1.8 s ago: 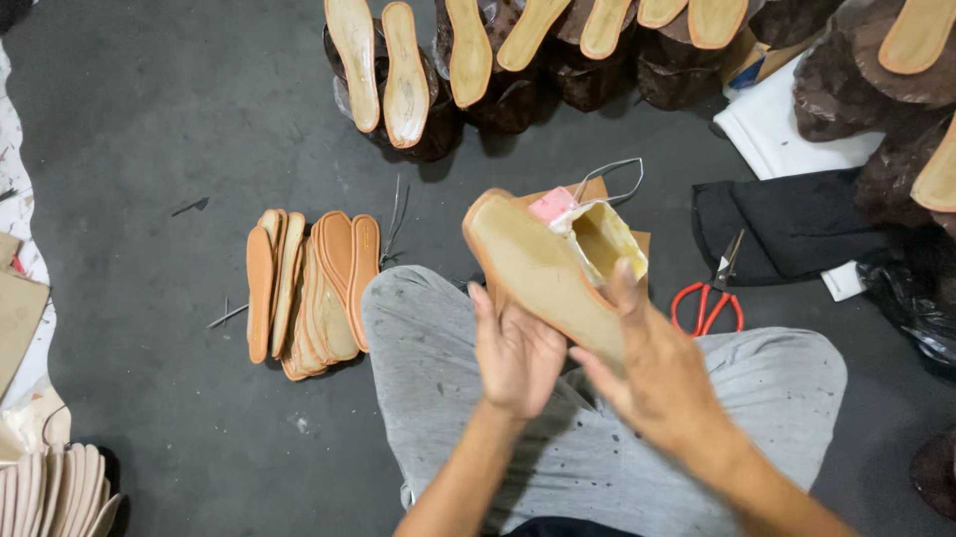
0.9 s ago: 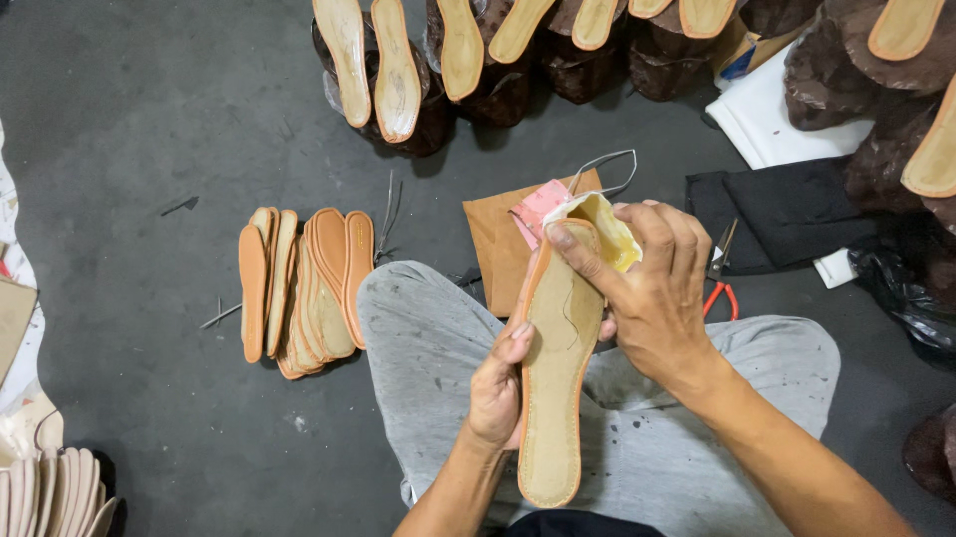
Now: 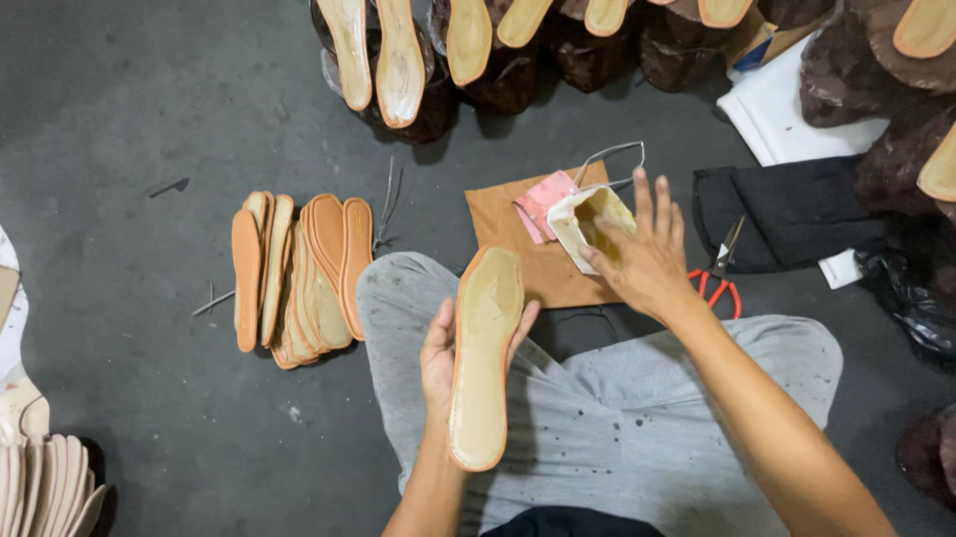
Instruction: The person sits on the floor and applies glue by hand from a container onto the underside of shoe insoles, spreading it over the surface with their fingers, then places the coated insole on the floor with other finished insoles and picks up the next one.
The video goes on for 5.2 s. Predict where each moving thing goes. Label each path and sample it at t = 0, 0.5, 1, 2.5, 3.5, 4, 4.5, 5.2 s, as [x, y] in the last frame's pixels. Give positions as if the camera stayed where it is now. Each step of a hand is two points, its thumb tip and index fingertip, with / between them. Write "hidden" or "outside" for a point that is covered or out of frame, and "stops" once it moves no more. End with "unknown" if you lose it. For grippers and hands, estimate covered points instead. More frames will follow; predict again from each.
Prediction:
tan insole with orange edge: [484, 358] [510, 341] [549, 333] [547, 329] [478, 301] [471, 347] [521, 379] [523, 371]
left hand: [445, 307]/[481, 276] [476, 313]/[510, 267] [470, 295]/[553, 246] [530, 302]/[562, 249] [431, 282]/[447, 229] [436, 316]/[465, 263] [494, 355]/[526, 264] [468, 318]/[534, 256]
right hand: [583, 253]/[597, 224] [615, 266]/[622, 246] [554, 434]/[544, 312] [548, 480]/[511, 416] [534, 380]/[596, 244] [588, 267]/[606, 242] [617, 315]/[580, 274] [591, 308]/[529, 300]

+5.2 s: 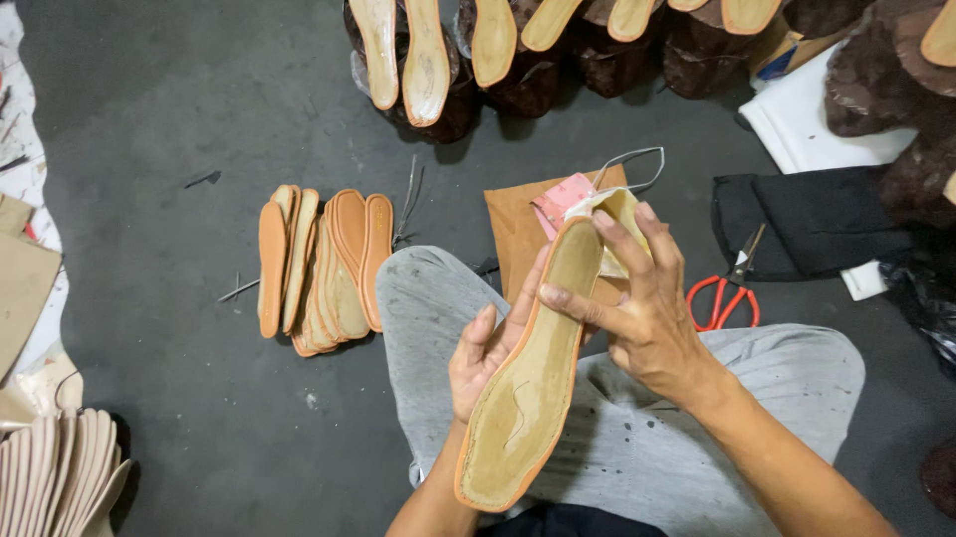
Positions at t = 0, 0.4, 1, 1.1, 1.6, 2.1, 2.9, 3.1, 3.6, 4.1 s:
tan insole with orange edge: [535, 365] [534, 345] [516, 333] [507, 327] [586, 330] [735, 269] [703, 152] stops
red-handled scissors: [729, 286] [729, 286] [729, 286] [729, 286] [729, 286] [728, 286] [727, 286] [727, 283] [668, 289] [465, 199]
left hand: [483, 307]/[550, 251] [478, 286]/[537, 234] [493, 302]/[510, 237] [492, 297]/[504, 233] [563, 292]/[586, 247] [486, 239]/[490, 218] [501, 251]/[511, 227] [498, 248]/[506, 222] [566, 261]/[593, 232] [453, 173]/[457, 159]
right hand: [605, 306]/[543, 294] [570, 357]/[511, 350] [564, 371]/[528, 352] [561, 392]/[525, 372] [619, 330]/[645, 271] [784, 248]/[819, 232] [705, 306]/[799, 241] [707, 295]/[818, 235] [676, 310]/[807, 240] [698, 157]/[805, 98]

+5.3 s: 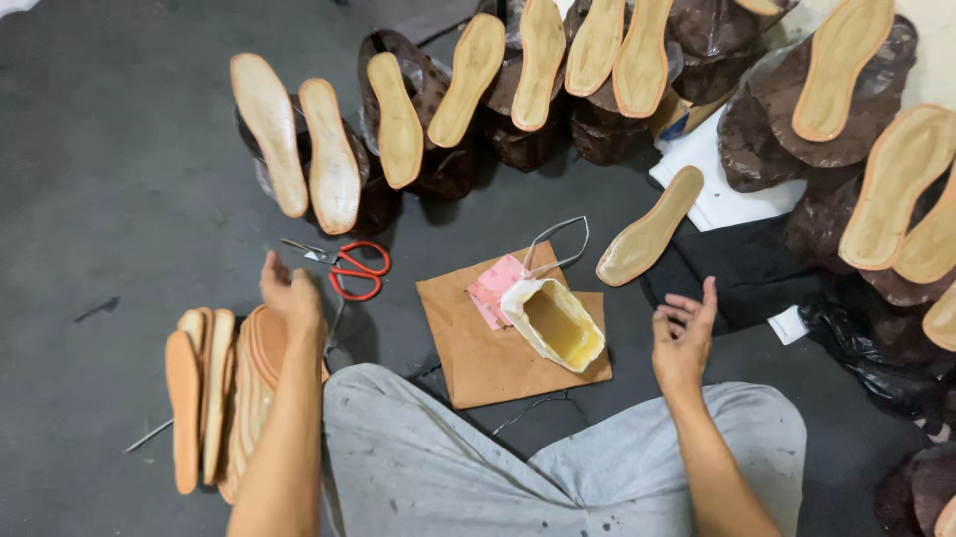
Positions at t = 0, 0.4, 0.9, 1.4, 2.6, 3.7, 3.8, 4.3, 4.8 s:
orange insole with tan underside: [184, 410] [184, 410] [184, 410] [184, 410] [145, 374] [475, 410] [484, 408] [494, 405] [515, 422]
orange insole with tan underside: [303, 370] [303, 370] [303, 370] [287, 365] [253, 461] stops
left hand: [298, 258]/[260, 235] outside outside [353, 397]/[333, 366] [164, 385]/[119, 372] [395, 382]/[472, 352] [393, 380]/[481, 347] [393, 374]/[497, 330] [464, 409]/[518, 358]
right hand: [653, 305]/[713, 263] [644, 303]/[671, 268] [673, 267]/[668, 243] [640, 325]/[673, 304] [638, 373]/[703, 340] outside/[570, 430] outside/[521, 458] outside/[475, 476] outside/[438, 504]

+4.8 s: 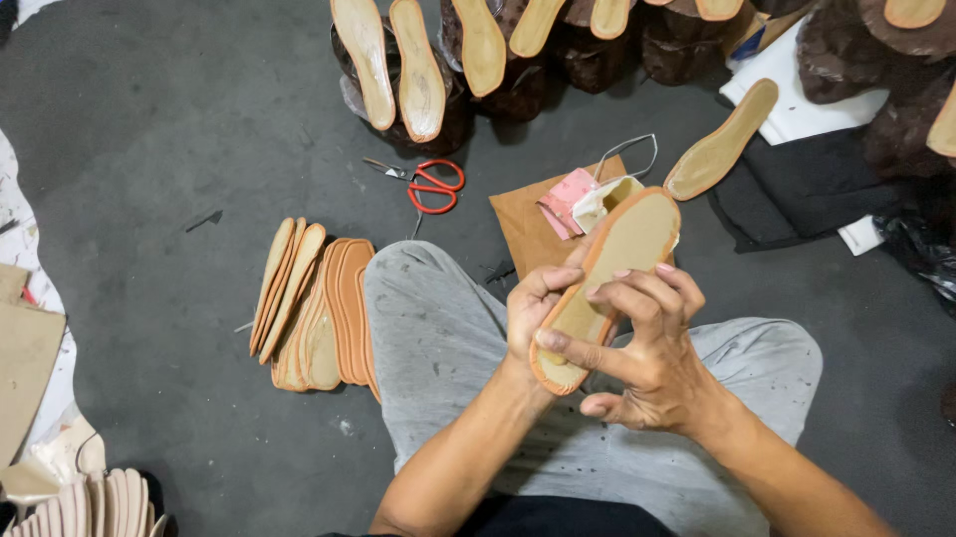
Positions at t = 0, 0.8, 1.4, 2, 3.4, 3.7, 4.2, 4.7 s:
orange insole with tan underside: [605, 288] [558, 281] [559, 360] [545, 336] [571, 296] [565, 287] [574, 286] [573, 300]
left hand: [565, 264]/[617, 218] [494, 267]/[527, 216] [543, 324]/[564, 247] [476, 262]/[562, 217] [501, 268]/[576, 230] [488, 256]/[573, 217] [503, 255]/[583, 223] [542, 280]/[592, 242]
right hand: [581, 412]/[546, 340] [568, 363]/[644, 237] [637, 275]/[588, 221] [615, 293]/[547, 274] [611, 375]/[563, 305] [575, 400]/[557, 306] [558, 416]/[527, 346] [551, 442]/[517, 392]

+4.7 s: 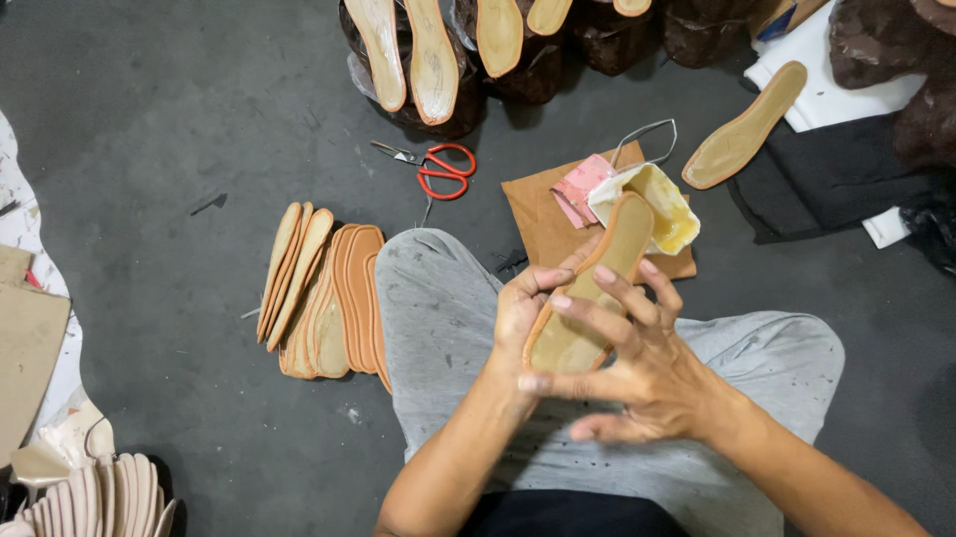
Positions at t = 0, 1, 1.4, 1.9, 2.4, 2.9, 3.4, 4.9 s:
orange insole with tan underside: [592, 291] [584, 315] [598, 329] [580, 317] [554, 298] [579, 286] [735, 235] [790, 161]
left hand: [561, 270]/[614, 231] [545, 287]/[564, 206] [562, 309]/[590, 223] [501, 264]/[586, 239] [513, 255]/[563, 230] [540, 255]/[566, 197] [534, 217]/[541, 185] [314, 361]/[295, 340]
right hand: [571, 439]/[536, 387] [679, 249]/[647, 178] [641, 245]/[617, 185] [626, 271]/[564, 251] [610, 325]/[539, 318] [629, 304]/[672, 236] [764, 229]/[822, 218] [720, 209]/[758, 146]

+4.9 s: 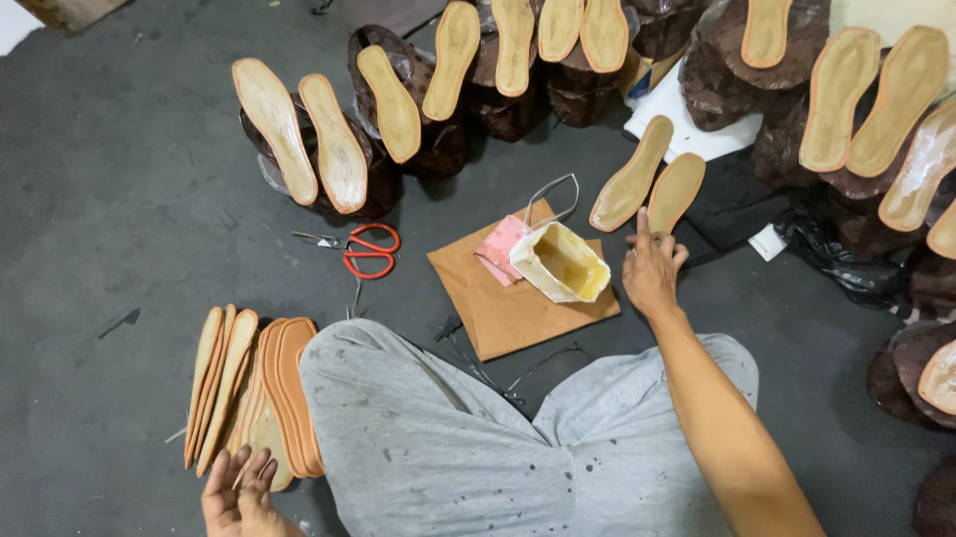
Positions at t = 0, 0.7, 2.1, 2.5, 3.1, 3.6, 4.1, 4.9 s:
orange insole with tan underside: [303, 403] [286, 385] [303, 407] [376, 434] [475, 355] [487, 348] [504, 350] [497, 372]
left hand: [248, 475]/[224, 455] [328, 414]/[299, 388] [311, 421]/[289, 374] [366, 412]/[374, 344] [437, 338]/[465, 290] [430, 323]/[493, 276] [440, 320]/[514, 286] [485, 341]/[530, 312]
right hand: [625, 249]/[642, 192] [642, 258]/[673, 210] [575, 293]/[580, 255] [558, 283]/[574, 270] [609, 386]/[560, 309] [522, 500]/[497, 393] [527, 470]/[482, 397] [544, 470]/[515, 417]

